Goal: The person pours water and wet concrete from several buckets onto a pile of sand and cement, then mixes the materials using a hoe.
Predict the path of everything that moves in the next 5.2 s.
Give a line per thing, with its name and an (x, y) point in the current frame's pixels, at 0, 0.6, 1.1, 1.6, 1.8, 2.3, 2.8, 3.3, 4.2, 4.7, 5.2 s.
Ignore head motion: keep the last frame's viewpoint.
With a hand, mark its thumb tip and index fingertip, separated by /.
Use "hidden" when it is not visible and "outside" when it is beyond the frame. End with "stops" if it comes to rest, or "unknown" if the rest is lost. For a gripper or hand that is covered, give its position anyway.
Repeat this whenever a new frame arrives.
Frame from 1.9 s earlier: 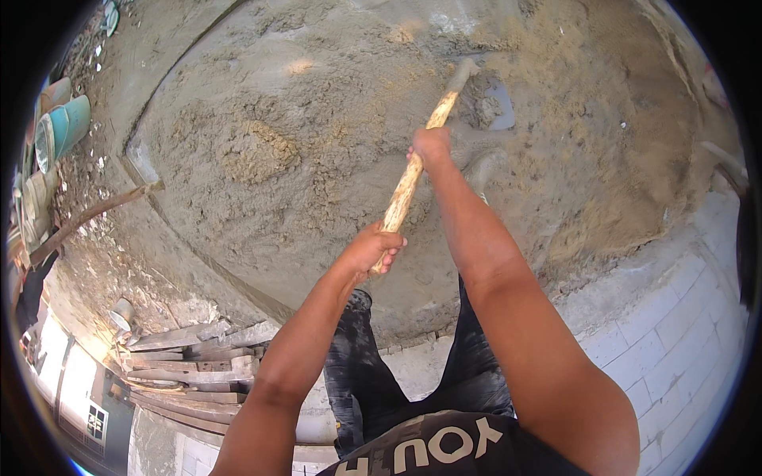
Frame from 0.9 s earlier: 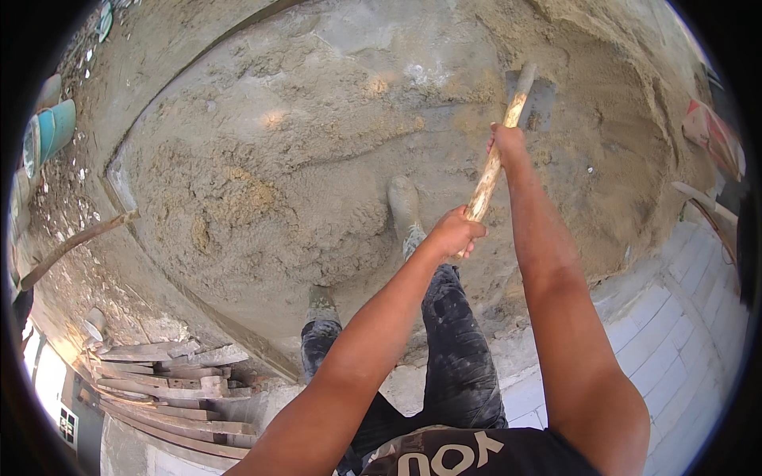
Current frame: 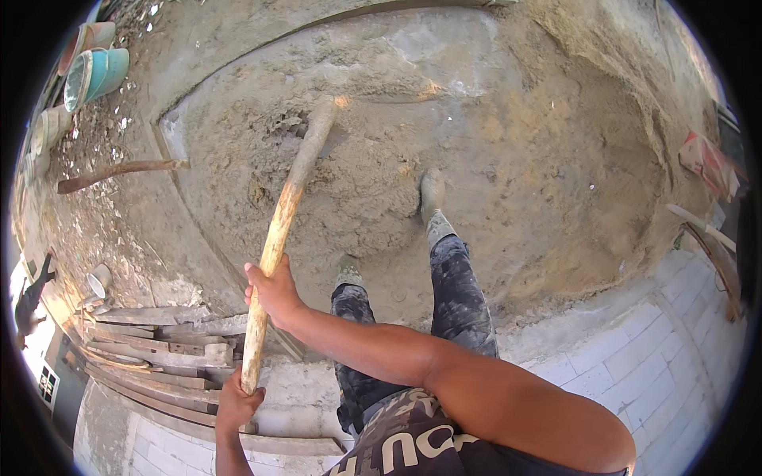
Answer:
hoe with pale wooden handle: (281, 226) (439, 182) (265, 270) (442, 246) (428, 239) (256, 307) (554, 223) (563, 255) hidden hidden outside
left hand: (269, 389)/(260, 374) (420, 242)/(415, 237) (244, 387)/(240, 376) (407, 320)/(405, 309) (406, 294)/(402, 287) (244, 402)/(236, 387) (336, 349)/(328, 332) (340, 295)/(331, 292) (395, 95)/(396, 112) unknown
right hand: (251, 258)/(269, 254) (436, 163)/(438, 165) (247, 276)/(264, 271) (432, 234)/(434, 238) (427, 219)/(426, 222) (248, 302)/(260, 298) (532, 219)/(534, 227) (552, 274)/(555, 279) (629, 144)/(633, 151) outside unknown

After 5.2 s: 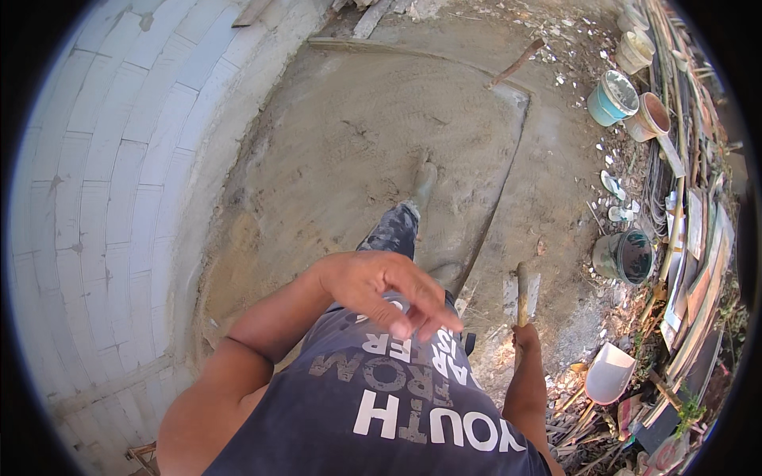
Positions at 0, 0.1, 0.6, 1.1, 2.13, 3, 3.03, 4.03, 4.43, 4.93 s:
hoe with pale wooden handle: (523, 303) (515, 292) (469, 288) (451, 281) (409, 263) (512, 54) (510, 44) (477, 76) (475, 85) (475, 85)
left hand: (397, 328)/(434, 315) (396, 258)/(402, 237) (297, 270)/(299, 273) (249, 213)/(250, 217) (279, 204)/(280, 207) (493, 147)/(500, 151) (491, 131)/(498, 137) (479, 84)/(468, 88) (502, 55)/(494, 58) (549, 113)/(552, 121)
right hand: (508, 324)/(510, 331) (508, 318)/(511, 325) (472, 307)/(476, 315) (393, 277)/(403, 288) (406, 283)/(409, 296) (482, 70)/(492, 76) (486, 70)/(495, 75) (634, 155)/(631, 158) (646, 176)/(647, 182) (615, 67)/(616, 70)

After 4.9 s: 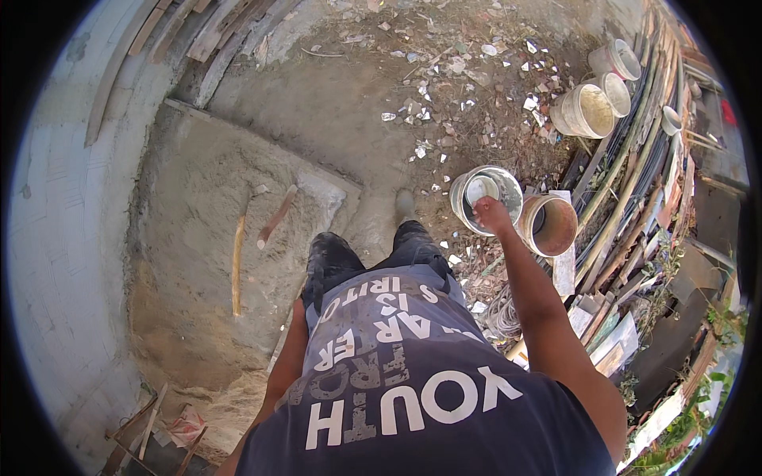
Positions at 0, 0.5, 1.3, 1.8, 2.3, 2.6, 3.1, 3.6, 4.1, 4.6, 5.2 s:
large light-blue bucket: (486, 200) (486, 200) (486, 200) (486, 200) (520, 169) (561, 160) (579, 165) stops
small blue pail with white interior: (481, 192) (481, 192) (481, 192) (481, 192) (512, 167) (555, 151) (573, 160) stops
left hand: (300, 294)/(308, 296) (284, 216)/(295, 228) (436, 90)/(428, 91) (487, 78)/(486, 61) (507, 82)/(511, 71) (511, 83)/(513, 71) (509, 82)/(511, 68) (502, 83)/(503, 69) (503, 82)/(504, 69) (527, 93)/(521, 86) (516, 234)/(517, 229)
right hand: (480, 208)/(481, 211) (461, 207)/(461, 210) (464, 224)/(457, 232) (447, 207)/(438, 210) (497, 164)/(490, 172) (536, 157)/(532, 161) (549, 199)/(535, 192) (512, 213)/(507, 209) (467, 125)/(464, 140) (439, 182)/(427, 181) (409, 237)/(402, 230)

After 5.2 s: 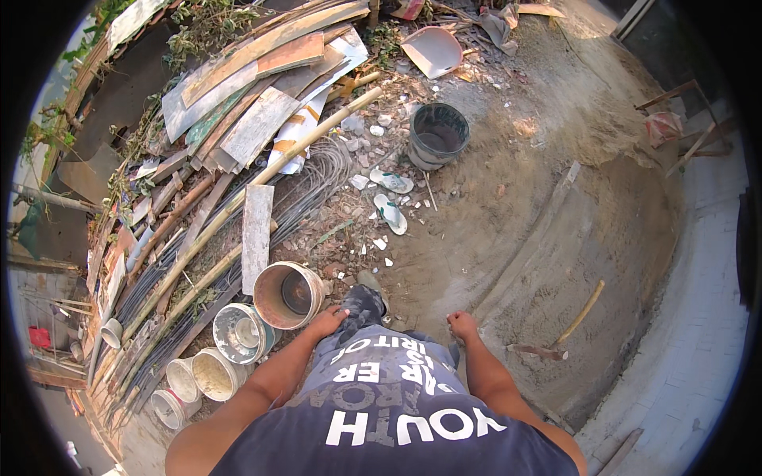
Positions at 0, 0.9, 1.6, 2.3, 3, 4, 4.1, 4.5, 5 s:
dark green cement-stained bucket: (437, 136) (437, 136) (433, 128) (364, 185) (297, 241) (294, 248) (294, 246) (301, 249) (349, 216)
left hand: (349, 314)/(341, 309) (371, 261)/(360, 264) (412, 226)/(410, 234) (406, 363)/(408, 364) (323, 304)/(326, 311) (320, 283)/(327, 281) (318, 283)/(326, 282) (327, 288)/(335, 288) (322, 309)/(331, 311)
right hand: (450, 316)/(454, 321) (455, 176)/(458, 181) (451, 130)/(455, 136) (387, 172)/(390, 172) (281, 216)/(290, 208) (243, 288)/(249, 275) (239, 291)/(246, 279) (237, 294)/(246, 285) (363, 200)/(371, 200)

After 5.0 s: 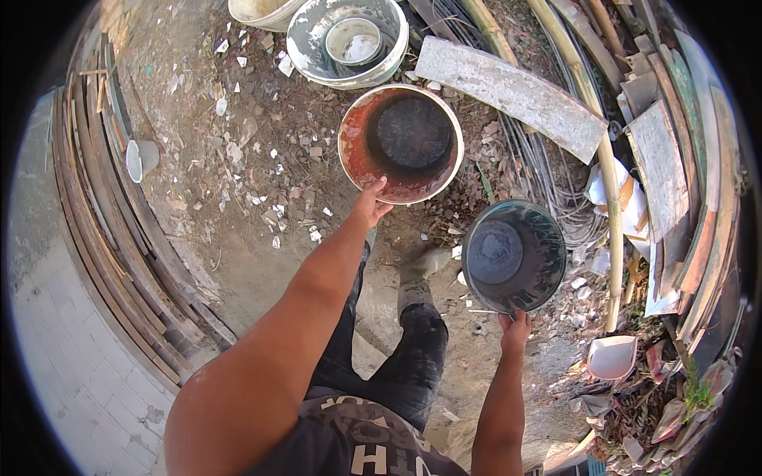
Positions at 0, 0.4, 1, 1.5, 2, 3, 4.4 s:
large light-blue bucket: (348, 38) (348, 38) (348, 38) (348, 38) (348, 38) (348, 38) outside
small blue pail with white interior: (354, 43) (354, 43) (354, 43) (354, 43) (354, 43) (350, 46) (163, 216)
rust-brown stained bucket: (400, 144) (419, 182) (463, 79) outside outside (458, 145) (445, 135)
dark green cement-stained bucket: (513, 257) (499, 266) stops
left hand: (390, 184)/(387, 186) (381, 234)/(379, 219) (373, 125)/(379, 125) (378, 100)/(399, 103) (444, 64)/(460, 78) (347, 48)/(343, 27) (161, 218)/(167, 219)
right hand: (522, 305)/(519, 304) (471, 285)/(471, 284) (491, 178)/(501, 170) (285, 12)/outside (260, 9)/outside (505, 204)/(511, 198) (333, 19)/(352, 24)

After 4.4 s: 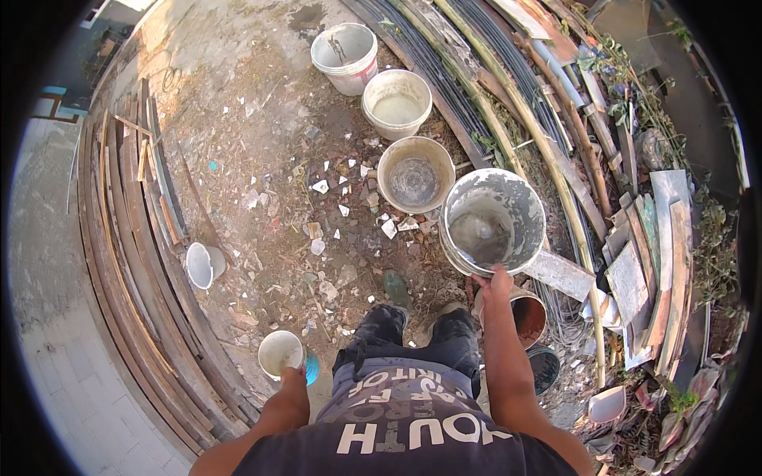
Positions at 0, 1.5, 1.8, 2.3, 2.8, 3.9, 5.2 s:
large light-blue bucket: (492, 224) (402, 44) (396, 17) outside (428, 56) (465, 232) (465, 232)
small blue pail with white interior: (287, 358) (218, 179) (214, 127) (199, 141) (220, 98) (363, 138) (396, 124)
left hand: (283, 359)/(285, 359) (214, 185)/(218, 187) (200, 135)/(208, 137) (192, 140)/(196, 145) (212, 102)/(217, 105) (355, 121)/(351, 121) (324, 84)/(327, 83)
right hand: (493, 266)/(494, 263) (385, 17)/(414, 27) (358, 5)/(391, 4) (326, 7)/outside (400, 42)/(435, 51) (419, 221)/(434, 234) (375, 123)/(388, 128)

